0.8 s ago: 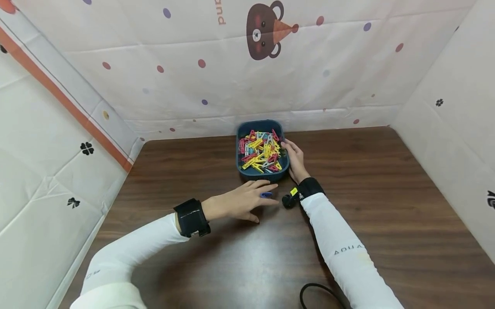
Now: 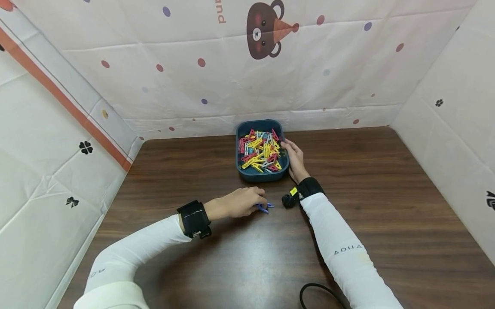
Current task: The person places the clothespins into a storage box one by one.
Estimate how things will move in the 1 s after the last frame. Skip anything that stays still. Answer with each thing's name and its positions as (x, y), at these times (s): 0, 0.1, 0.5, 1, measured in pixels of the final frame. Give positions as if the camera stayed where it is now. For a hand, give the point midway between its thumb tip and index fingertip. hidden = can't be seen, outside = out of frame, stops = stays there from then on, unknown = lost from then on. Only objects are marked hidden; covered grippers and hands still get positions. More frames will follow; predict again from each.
blue clothespin: (265, 207) (264, 207) (270, 123) hidden
left hand: (265, 212) (265, 211) (269, 128) unknown

